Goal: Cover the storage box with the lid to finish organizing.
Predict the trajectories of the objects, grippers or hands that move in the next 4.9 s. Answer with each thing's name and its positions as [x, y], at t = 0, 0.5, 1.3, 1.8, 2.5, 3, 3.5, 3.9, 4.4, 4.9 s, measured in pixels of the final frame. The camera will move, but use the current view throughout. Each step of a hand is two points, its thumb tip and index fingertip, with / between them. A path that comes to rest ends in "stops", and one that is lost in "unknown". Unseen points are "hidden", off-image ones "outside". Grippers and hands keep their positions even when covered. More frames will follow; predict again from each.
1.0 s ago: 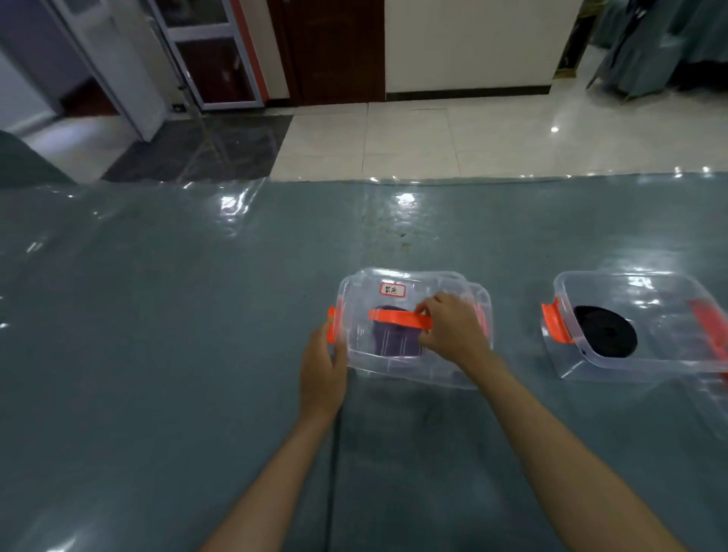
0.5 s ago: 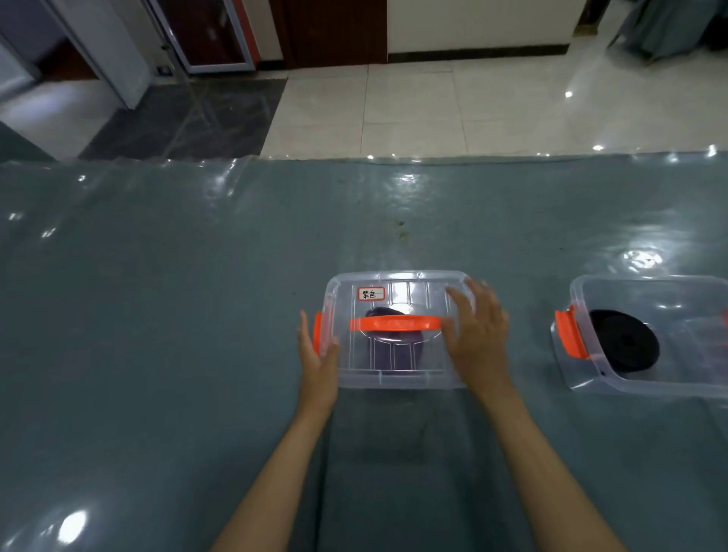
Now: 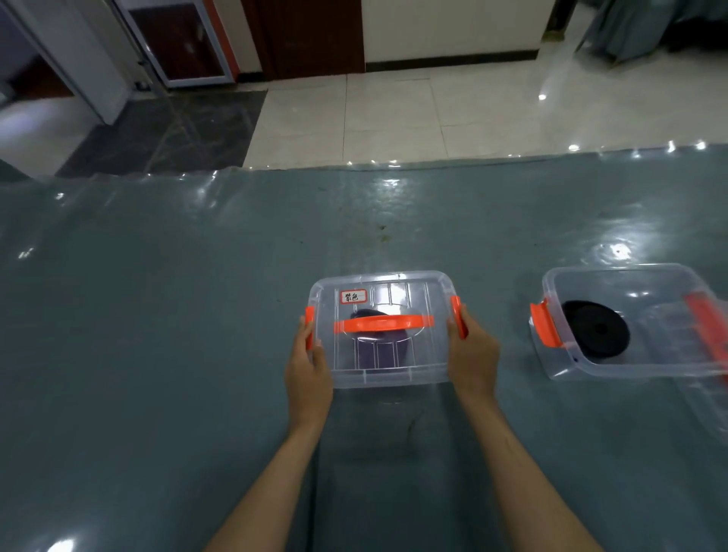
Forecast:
clear lid with orange handle: [705, 362] [705, 362] [705, 362] [705, 362] [704, 368] outside outside [669, 328] [619, 318] [635, 319]
left hand: [316, 340]/[307, 318] [307, 414]/[308, 381] [473, 501]/[475, 468] [628, 429]/[632, 372] [637, 425]/[638, 353] [635, 427]/[638, 353] [647, 417]/[639, 355] [626, 324]/[605, 317] [564, 313]/[544, 307] [577, 310]/[558, 300]
right hand: [455, 318]/[451, 310] [472, 393]/[472, 376] [619, 504]/[609, 487] outside outside outside outside [725, 343]/[710, 321] [694, 322]/[667, 305] [720, 311]/[727, 292]

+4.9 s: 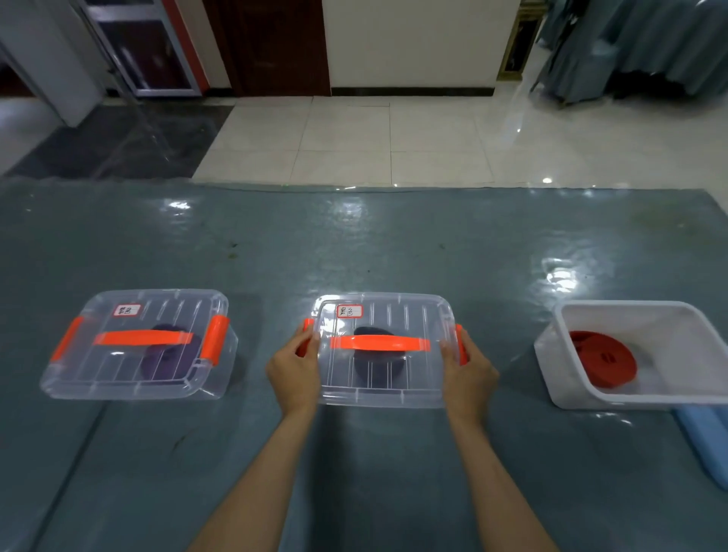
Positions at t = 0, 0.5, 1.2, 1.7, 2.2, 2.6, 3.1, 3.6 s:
blue lid with orange handle: [708, 442] [708, 442] [708, 442] [708, 442] outside outside [651, 352] [637, 352]
left hand: [316, 335]/[307, 325] [315, 397]/[304, 365] [485, 483]/[494, 437] [609, 449]/[634, 395] [609, 448]/[626, 391] [611, 443]/[626, 390] [608, 363]/[569, 349] [594, 358]/[572, 330]
right hand: [446, 343]/[459, 327] [450, 396]/[451, 369] [620, 522]/[604, 505] outside outside outside [701, 353]/[699, 354] [713, 358]/[707, 329]

